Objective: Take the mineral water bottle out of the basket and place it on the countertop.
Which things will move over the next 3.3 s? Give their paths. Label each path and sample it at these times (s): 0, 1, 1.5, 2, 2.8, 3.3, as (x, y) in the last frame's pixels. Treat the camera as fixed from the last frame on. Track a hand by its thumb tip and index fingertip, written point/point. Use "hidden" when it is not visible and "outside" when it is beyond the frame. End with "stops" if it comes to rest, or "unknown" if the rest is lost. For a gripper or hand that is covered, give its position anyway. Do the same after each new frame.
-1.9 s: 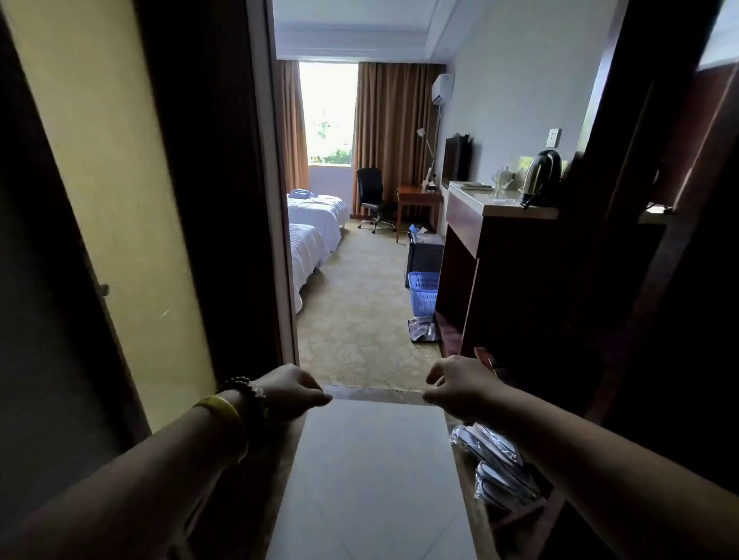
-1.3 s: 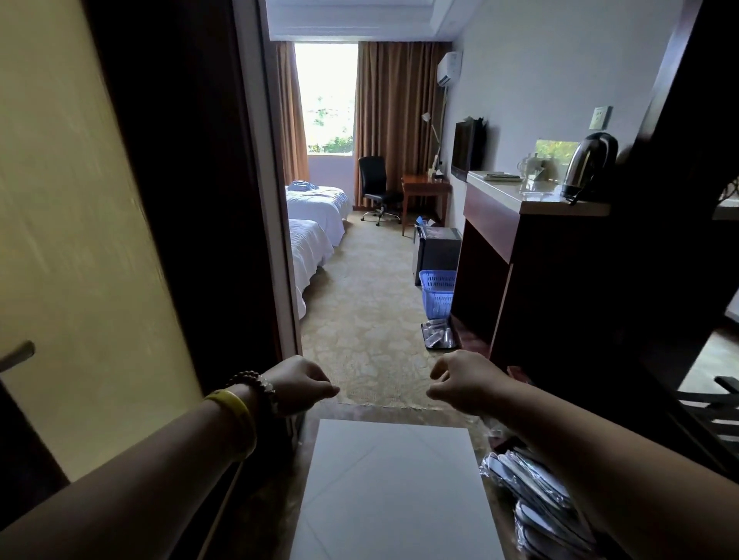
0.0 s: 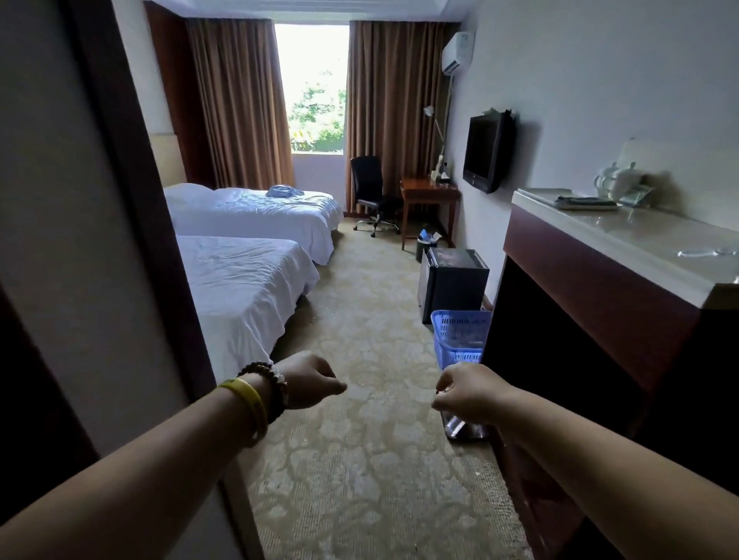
left hand: (347, 382)/(335, 387) (360, 251)/(355, 258) (339, 218)/(336, 224) (364, 211)/(362, 215) (447, 212)/(446, 216) (465, 215)/(465, 218)
right hand: (429, 400)/(436, 394) (403, 252)/(404, 255) (381, 226)/(383, 229) (396, 222)/(399, 226) (466, 225)/(468, 228) (471, 230)/(470, 233)

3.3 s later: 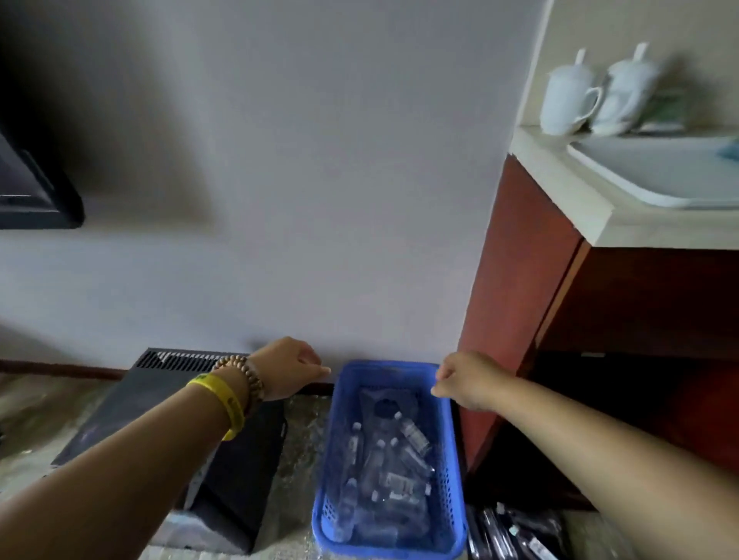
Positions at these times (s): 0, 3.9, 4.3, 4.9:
clear water bottle with white cap: (346, 509) hidden hidden (352, 459)
clear water bottle with white cap: (400, 506) (400, 506) (399, 510) (401, 453)

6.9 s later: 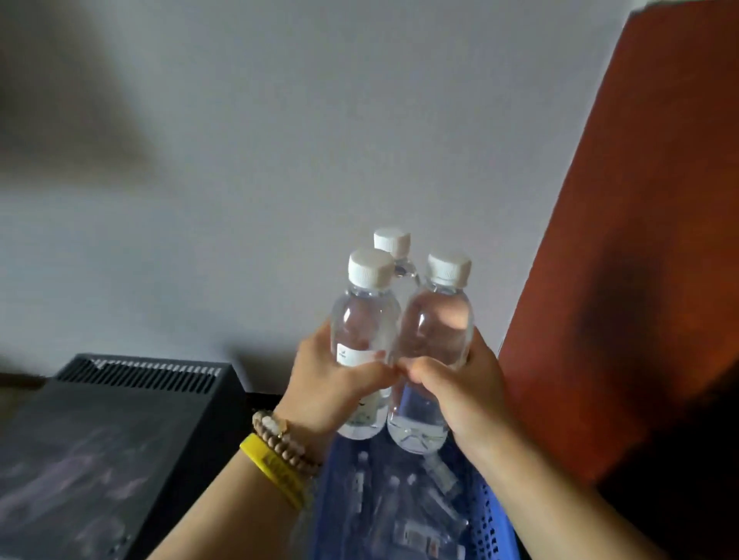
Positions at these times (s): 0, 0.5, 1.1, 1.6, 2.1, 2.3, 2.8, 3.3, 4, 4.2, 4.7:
clear water bottle with white cap: (365, 349) hidden hidden hidden outside outside outside outside outside stops
clear water bottle with white cap: (395, 300) hidden hidden hidden outside outside outside outside outside outside outside
clear water bottle with white cap: (431, 354) hidden hidden hidden outside outside outside outside outside outside outside

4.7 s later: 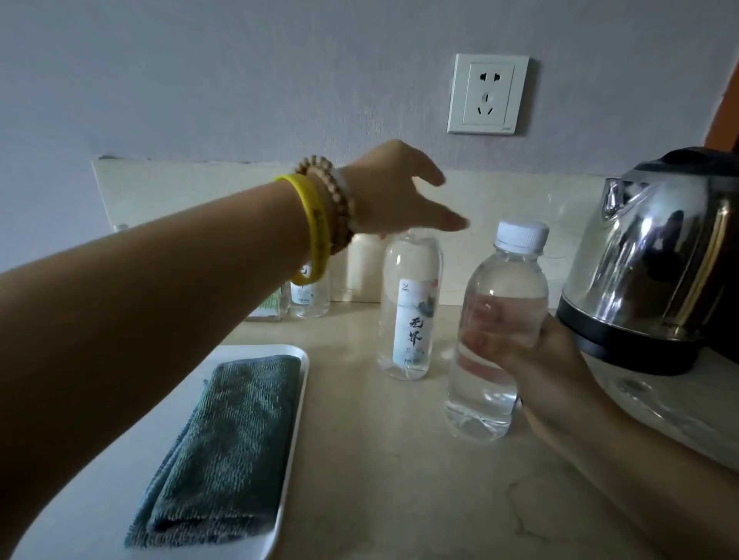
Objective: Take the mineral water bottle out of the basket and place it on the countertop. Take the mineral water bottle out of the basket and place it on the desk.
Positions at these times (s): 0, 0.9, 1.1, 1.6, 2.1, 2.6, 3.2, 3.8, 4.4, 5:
clear water bottle with white cap: (410, 294) (354, 254) (353, 253) (352, 263) stops
clear water bottle with white cap: (498, 334) (497, 324) (495, 321) (477, 329) (433, 317) (403, 281) (397, 257) (398, 254) (392, 261) (392, 261)
left hand: (462, 218)/(442, 188) (373, 197)/(356, 194) (370, 196)/(357, 187) (577, 179)/(494, 243) (452, 235)/(484, 211) (417, 216)/(412, 190) (409, 198)/(400, 177) (407, 189)/(404, 172) (343, 346)/(326, 345) outside
right hand: (474, 354)/(463, 307) (465, 362)/(461, 311) (467, 366)/(461, 314) (517, 291)/(453, 289) (438, 390)/(436, 301) (392, 339)/(418, 286) (392, 305)/(403, 282) (385, 313)/(405, 296) (401, 371)/(391, 365) outside

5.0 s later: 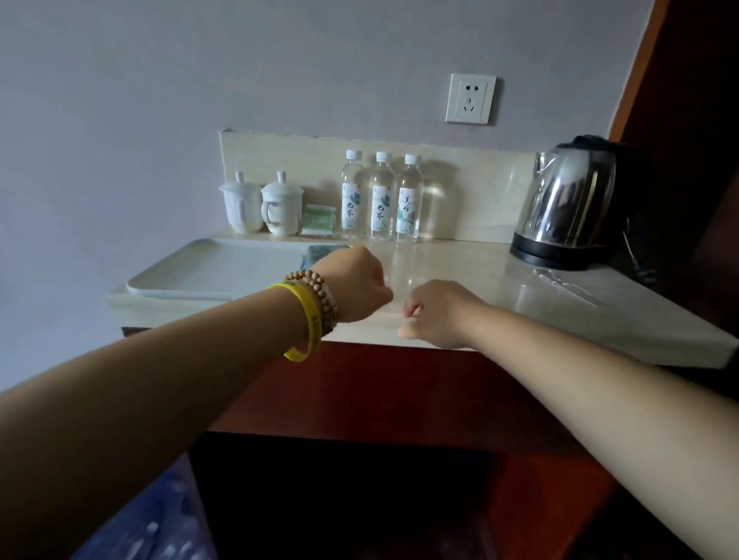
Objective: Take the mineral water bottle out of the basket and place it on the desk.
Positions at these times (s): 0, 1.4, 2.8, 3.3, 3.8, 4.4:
clear water bottle with white cap: hidden outside outside outside (110, 544) outside
clear water bottle with white cap: hidden outside outside outside (160, 553) outside
left hand: (390, 287)/(375, 297) outside outside unknown
right hand: (400, 329)/(405, 326) outside outside unknown

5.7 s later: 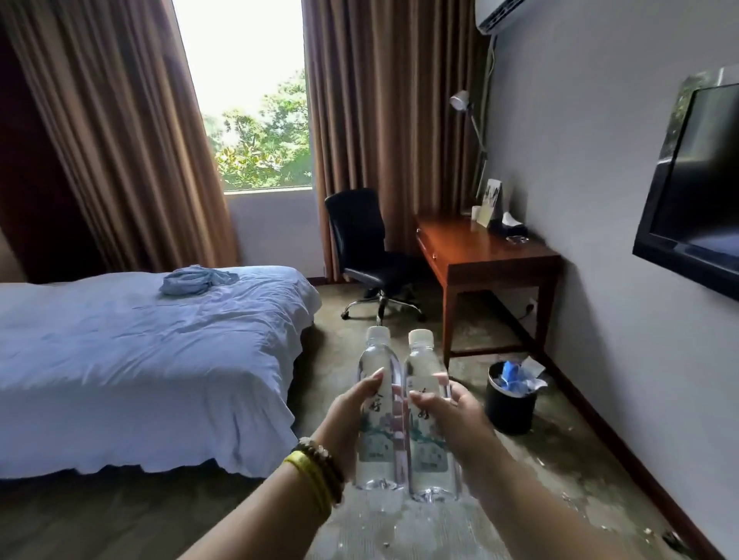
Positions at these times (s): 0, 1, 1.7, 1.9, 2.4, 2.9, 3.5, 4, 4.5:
clear water bottle with white cap: (379, 410) (430, 232) (488, 212) (502, 209) (523, 220) (537, 226) stops
clear water bottle with white cap: (428, 417) (449, 237) (501, 217) (515, 214) (533, 222) (543, 230) (541, 236) stops
left hand: (391, 379)/(411, 402) (436, 217)/(443, 231) (492, 201)/(495, 211) (506, 199)/(510, 209) (526, 215)/(527, 217) (535, 226)/(543, 223) (532, 229)/(540, 226) (530, 229)/(539, 226) (520, 234)/(520, 235)
right hand: (409, 397)/(425, 381) (441, 228)/(449, 229) (495, 207)/(503, 211) (508, 204)/(516, 209) (527, 217)/(533, 217) (535, 230)/(546, 226) (534, 236)/(544, 232) (533, 235)/(544, 233) (529, 244)/(544, 247)

